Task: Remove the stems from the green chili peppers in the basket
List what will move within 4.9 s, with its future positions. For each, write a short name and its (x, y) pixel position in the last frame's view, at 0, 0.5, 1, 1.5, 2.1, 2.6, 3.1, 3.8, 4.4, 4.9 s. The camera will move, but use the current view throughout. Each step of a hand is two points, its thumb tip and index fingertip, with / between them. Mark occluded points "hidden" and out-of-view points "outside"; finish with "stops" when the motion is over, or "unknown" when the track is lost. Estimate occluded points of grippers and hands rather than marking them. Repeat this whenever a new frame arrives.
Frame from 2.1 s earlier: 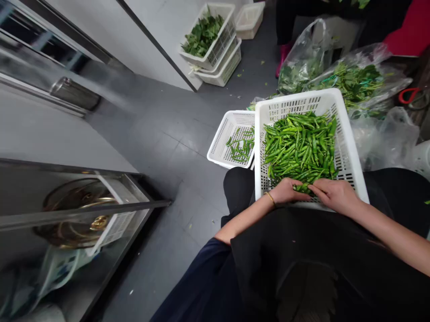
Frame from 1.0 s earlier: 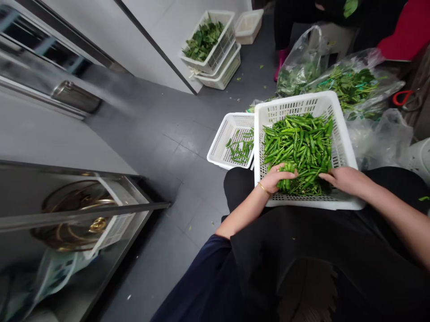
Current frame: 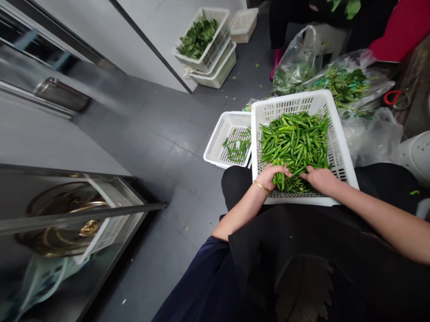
bunch of green chili peppers: (279, 174) (293, 176) (283, 174) (294, 174) (289, 174) (297, 169) (296, 176) (228, 136) hidden hidden
left hand: (291, 171)/(288, 171) (309, 177)/(303, 172) (296, 175)/(293, 167) (308, 180)/(300, 170) (301, 180)/(293, 172) (305, 181)/(302, 170) (307, 188)/(303, 175) (235, 135)/(223, 125) (297, 172)/(299, 176) (299, 183)/(301, 186)
right hand: (311, 177)/(304, 178) (305, 169)/(305, 172) (307, 181)/(307, 181) (302, 167)/(306, 174) (317, 183)/(319, 182) (317, 178)/(318, 179) (313, 173)/(309, 179) (318, 167)/(313, 165) (297, 180)/(298, 181) (301, 174)/(310, 186)

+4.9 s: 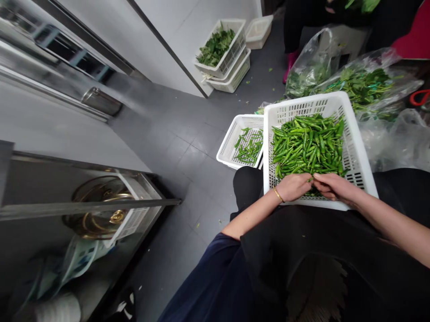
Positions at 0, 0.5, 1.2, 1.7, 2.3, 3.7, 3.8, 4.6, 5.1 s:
bunch of green chili peppers: hidden hidden (303, 169) (294, 177) (301, 175) (303, 173) (301, 174) (294, 170) (292, 175)
left hand: (311, 184)/(313, 187) (297, 169)/(294, 173) (319, 169)/(311, 171) (301, 168)/(302, 168) (316, 172)/(313, 177) (315, 171)/(312, 171) (315, 174)/(310, 173) (300, 160)/(299, 163) (302, 164)/(296, 168)
right hand: (313, 175)/(323, 188) (325, 195)/(326, 194) (317, 177)/(319, 179) (330, 185)/(332, 184) (318, 192)/(325, 199) (310, 178)/(315, 186) (310, 179)/(313, 186) (296, 185)/(303, 195) (326, 149)/(336, 154)

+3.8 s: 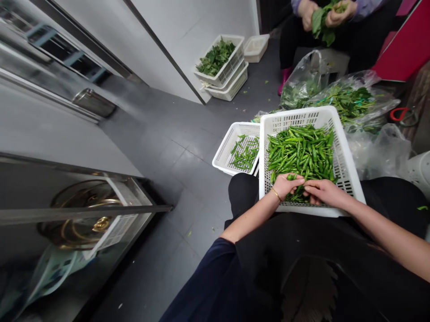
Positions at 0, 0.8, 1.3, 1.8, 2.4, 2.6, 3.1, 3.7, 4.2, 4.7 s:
bunch of green chili peppers: (294, 182) (288, 177) (286, 183) (290, 182) (290, 187) (288, 183) (297, 182) (282, 182) (294, 199) (287, 185)
left hand: (307, 181)/(303, 181) (294, 168)/(292, 171) (295, 172)/(290, 176) (301, 174)/(298, 177) (298, 182)/(300, 183) (299, 179)/(296, 180) (315, 187)/(306, 183) (296, 178)/(296, 176) (316, 197)/(305, 195) (299, 181)/(297, 180)
right hand: (303, 186)/(306, 194) (290, 192)/(297, 202) (317, 158)/(326, 163) (302, 186)/(309, 192) (312, 169)/(321, 171) (316, 160)/(319, 167) (305, 190)/(314, 199) (310, 188)/(315, 189) (312, 190)/(309, 188) (315, 168)/(319, 173)

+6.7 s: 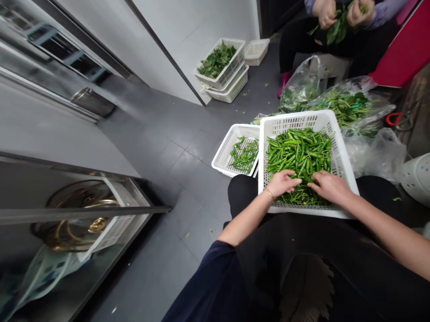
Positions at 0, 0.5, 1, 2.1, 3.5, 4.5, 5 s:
bunch of green chili peppers: hidden hidden (298, 184) (283, 179) (255, 181) (291, 179) (298, 192)
left hand: (300, 178)/(296, 174) (293, 173)/(294, 175) (297, 180)/(300, 181) (286, 165)/(288, 169) (256, 166)/(256, 178) (302, 177)/(299, 177) (307, 200)/(299, 201)
right hand: (311, 182)/(315, 181) (310, 182)/(308, 180) (311, 193)/(314, 201) (287, 187)/(289, 196) (271, 181)/(272, 181) (302, 189)/(308, 196) (309, 186)/(308, 189)

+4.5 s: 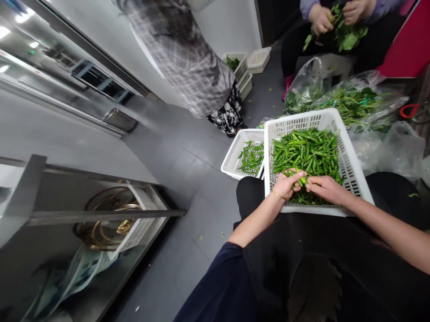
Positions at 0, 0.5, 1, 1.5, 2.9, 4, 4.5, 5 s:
bunch of green chili peppers: (294, 177) (302, 189) (292, 185) (282, 181) (288, 183) (283, 183) (294, 189) (283, 183)
left hand: (305, 174)/(303, 175) (312, 197)/(304, 198) (304, 209)/(296, 207) (291, 181)/(293, 178) (300, 177)/(297, 180) (294, 177)/(292, 179) (304, 182)/(301, 184) (296, 181)/(291, 180)
right hand: (306, 187)/(313, 193) (312, 183)/(313, 186) (308, 202)/(314, 209) (313, 185)/(322, 186) (313, 166)/(319, 167) (309, 165)/(313, 166) (306, 185)/(308, 193) (305, 179)/(306, 181)

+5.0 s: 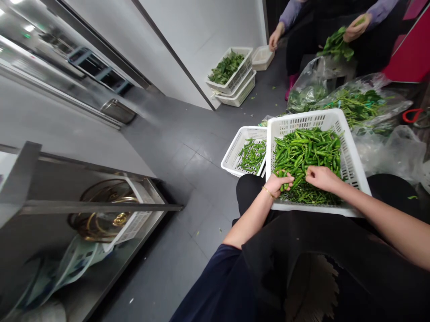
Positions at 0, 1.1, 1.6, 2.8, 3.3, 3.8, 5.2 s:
bunch of green chili peppers: (284, 182) (290, 178) (289, 177) (297, 191) (292, 182) (291, 186) (247, 152)
left hand: (298, 179)/(293, 178) (300, 170)/(299, 171) (299, 175)/(299, 174) (307, 187)/(308, 186) (305, 178)/(302, 175) (302, 182)/(297, 181) (298, 173)/(296, 165)
right hand: (306, 179)/(307, 181) (317, 159)/(321, 166) (304, 154)/(313, 156) (306, 165)/(312, 169) (307, 170)/(310, 175) (305, 164)/(306, 165) (300, 168)/(301, 167)

